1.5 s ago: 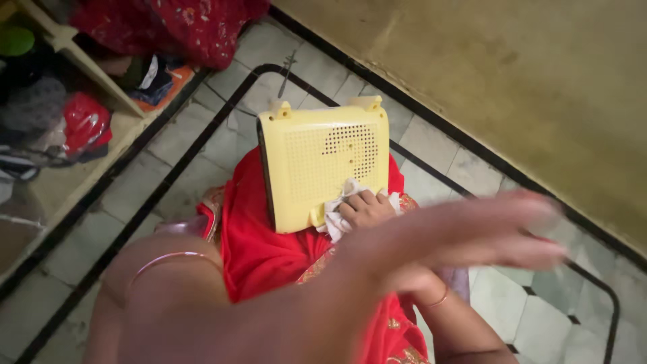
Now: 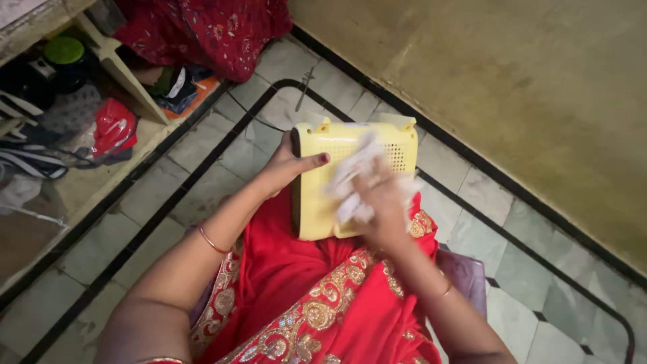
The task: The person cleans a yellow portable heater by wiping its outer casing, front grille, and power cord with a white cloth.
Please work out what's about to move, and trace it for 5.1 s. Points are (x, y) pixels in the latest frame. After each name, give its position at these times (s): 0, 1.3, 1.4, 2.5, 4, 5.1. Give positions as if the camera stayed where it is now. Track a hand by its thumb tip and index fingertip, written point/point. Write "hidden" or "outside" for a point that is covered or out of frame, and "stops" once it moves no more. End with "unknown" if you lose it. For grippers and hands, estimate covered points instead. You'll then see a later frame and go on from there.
yellow portable heater: (352, 180) (363, 181) (362, 177) (353, 179) (356, 180) (364, 170)
white cloth: (364, 182) (323, 182) (321, 204) (370, 210) (421, 191) (397, 140)
left hand: (326, 156)/(309, 130) (304, 140)/(306, 136) (323, 156)/(310, 133) (327, 158)/(306, 131) (327, 161)/(309, 132) (342, 210)/(330, 117)
right hand: (353, 214)/(352, 177) (314, 210)/(301, 180) (312, 229)/(294, 205) (373, 242)/(357, 216) (418, 163)/(406, 158) (396, 158)/(397, 149)

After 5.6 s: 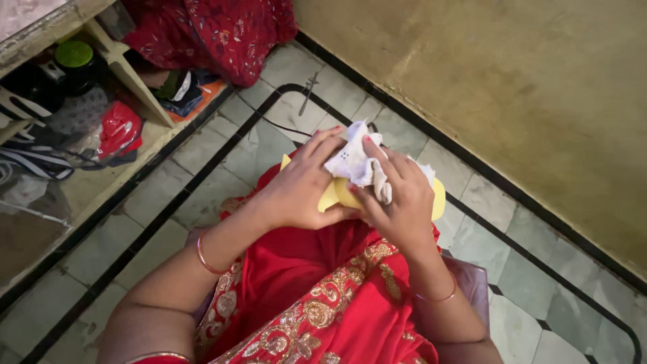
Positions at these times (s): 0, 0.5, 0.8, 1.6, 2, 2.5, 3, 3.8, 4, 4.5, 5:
yellow portable heater: (372, 192) (369, 181) (372, 184) (370, 178) (378, 185) (373, 180) (377, 176) (406, 183) (389, 183) (379, 188) (376, 186)
white cloth: (366, 162) (434, 165) (386, 179) (414, 147) (413, 158) (359, 138) (428, 145) (493, 143) (467, 150) (349, 160) (422, 153)
left hand: (352, 215)/(361, 157) (337, 203)/(336, 139) (344, 209)/(344, 147) (341, 203)/(338, 138) (350, 214)/(348, 150) (342, 205)/(338, 144) (350, 207)/(344, 142) (361, 221)/(346, 162) (347, 217)/(335, 153) (351, 216)/(361, 169) (350, 218)/(347, 152)
right hand: (353, 185)/(369, 139) (431, 167)/(436, 163) (382, 199)/(392, 171) (408, 141)/(420, 135) (409, 175)/(422, 161) (355, 166)/(359, 132) (426, 143)/(434, 138) (496, 143)/(500, 131) (465, 168)/(473, 149) (339, 189)/(345, 156) (421, 169)/(429, 155)

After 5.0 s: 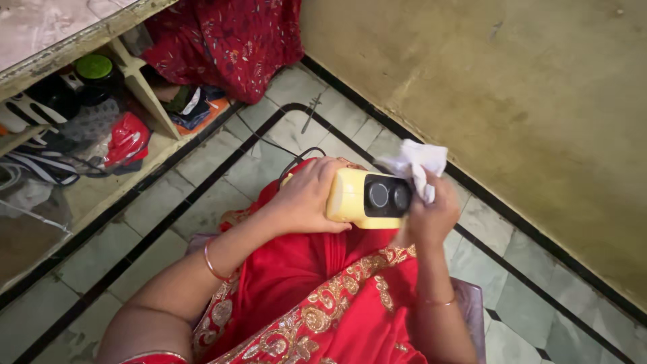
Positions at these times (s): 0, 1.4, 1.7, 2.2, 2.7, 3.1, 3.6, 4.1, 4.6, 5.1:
yellow portable heater: (374, 198) (377, 201) (375, 197) (378, 200) (376, 189) (377, 192) (366, 185) (375, 192) (378, 198) (378, 197)
white cloth: (419, 170) (387, 218) (391, 218) (357, 155) (360, 210) (379, 202) (386, 170) (385, 188) (391, 203) (394, 217)
left hand: (348, 228)/(347, 165) (349, 230)/(350, 169) (348, 222)/(346, 164) (348, 228)/(348, 166) (342, 215)/(337, 159) (344, 219)/(341, 161) (341, 212)/(334, 153) (343, 219)/(339, 158) (347, 223)/(354, 167) (347, 222)/(343, 164)
right hand: (417, 185)/(425, 172) (373, 244)/(392, 205) (387, 239)/(417, 196) (368, 176)/(374, 127) (357, 249)/(363, 199) (382, 220)/(390, 187) (398, 174)/(413, 133) (380, 208)/(398, 166) (378, 229)/(398, 195) (388, 243)/(400, 218)

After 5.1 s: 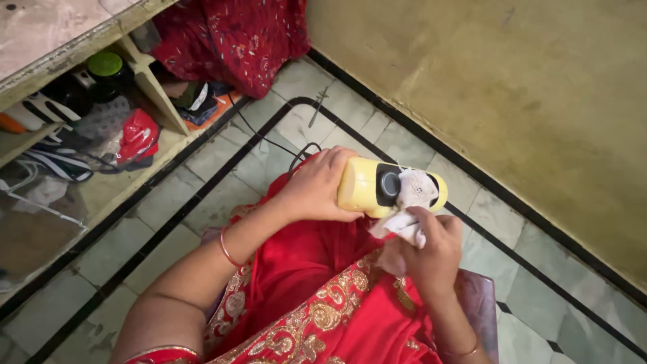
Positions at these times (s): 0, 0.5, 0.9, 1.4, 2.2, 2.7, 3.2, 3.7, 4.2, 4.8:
yellow portable heater: (390, 190) (387, 200) (389, 194) (390, 194) (383, 174) (410, 196) (387, 205) (385, 206) (383, 206) (382, 201)
white cloth: (406, 210) (416, 180) (427, 181) (432, 187) (422, 201) (491, 180) (368, 188) (412, 183) (401, 183) (370, 219)
left hand: (359, 215)/(355, 157) (357, 226)/(361, 163) (359, 218)/(362, 160) (357, 217)/(358, 155) (352, 194)/(339, 134) (356, 218)/(366, 175) (361, 228)/(366, 177) (365, 239)/(362, 168) (362, 236)/(356, 167) (355, 228)/(357, 161)
right hand: (400, 236)/(412, 211) (427, 186)/(419, 163) (428, 207)/(428, 177) (429, 206)/(433, 177) (432, 183)/(432, 170) (496, 200)/(504, 166) (370, 229)/(354, 185) (420, 205)/(422, 170) (410, 210)/(407, 169) (371, 251)/(362, 223)

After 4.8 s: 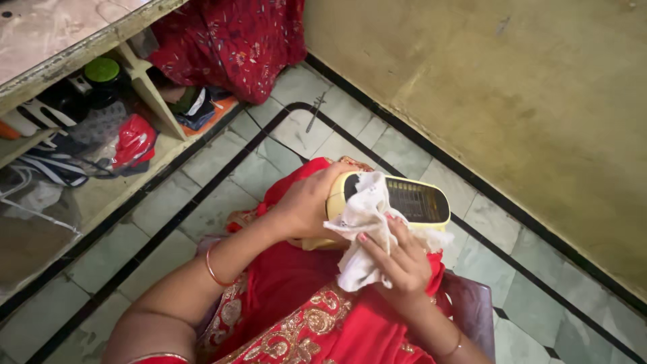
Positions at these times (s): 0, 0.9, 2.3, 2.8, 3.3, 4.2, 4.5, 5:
yellow portable heater: (379, 209) (373, 206) (360, 191) (356, 189) (359, 189) (353, 184) (352, 188) (353, 181)
white cloth: (368, 227) (381, 240) (364, 197) (331, 242) (356, 196) (338, 211) (415, 184) (342, 211)
left hand: (352, 236)/(354, 169) (353, 231)/(352, 165) (336, 190)/(329, 139) (334, 184)/(326, 138) (336, 187)/(325, 138) (334, 181)/(321, 137) (337, 184)/(323, 139) (333, 174)/(319, 134)
right hand: (368, 259)/(359, 232) (364, 265)/(369, 251) (341, 213)/(376, 185) (335, 253)/(320, 237) (351, 211)/(363, 185) (338, 220)/(338, 203) (390, 197)/(420, 173) (334, 227)/(327, 210)

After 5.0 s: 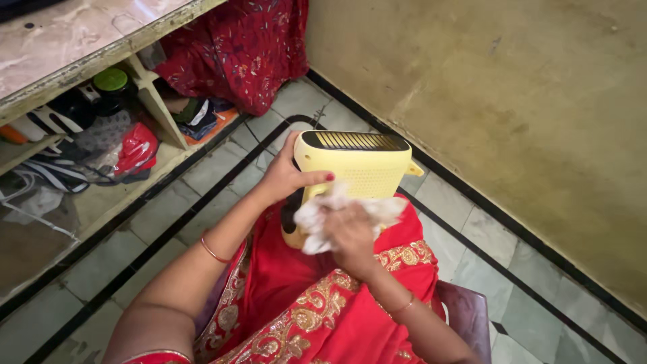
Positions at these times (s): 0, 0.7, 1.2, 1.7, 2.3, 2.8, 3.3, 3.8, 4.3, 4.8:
yellow portable heater: (349, 184) (346, 192) (347, 191) (355, 204) (353, 200) (353, 208) (354, 206) (354, 204) (361, 212) (360, 217)
white cloth: (339, 214) (392, 210) (398, 218) (390, 249) (385, 256) (424, 199) (426, 230) (431, 237) (426, 189) (342, 176)
left hand: (329, 178)/(317, 140) (335, 183)/(317, 141) (327, 181)/(315, 140) (322, 204)/(330, 152) (327, 204)/(328, 151) (321, 214)/(328, 158) (326, 206)/(330, 154) (329, 206)/(333, 154) (330, 219)/(338, 160) (337, 226)/(343, 175)
right hand: (330, 230)/(324, 214) (392, 214)/(395, 193) (401, 216)/(401, 206) (388, 204)/(375, 202) (398, 244)/(399, 229) (427, 192)/(425, 180) (436, 234)/(443, 206) (443, 234)/(438, 211) (435, 200)/(432, 169) (347, 204)/(310, 176)

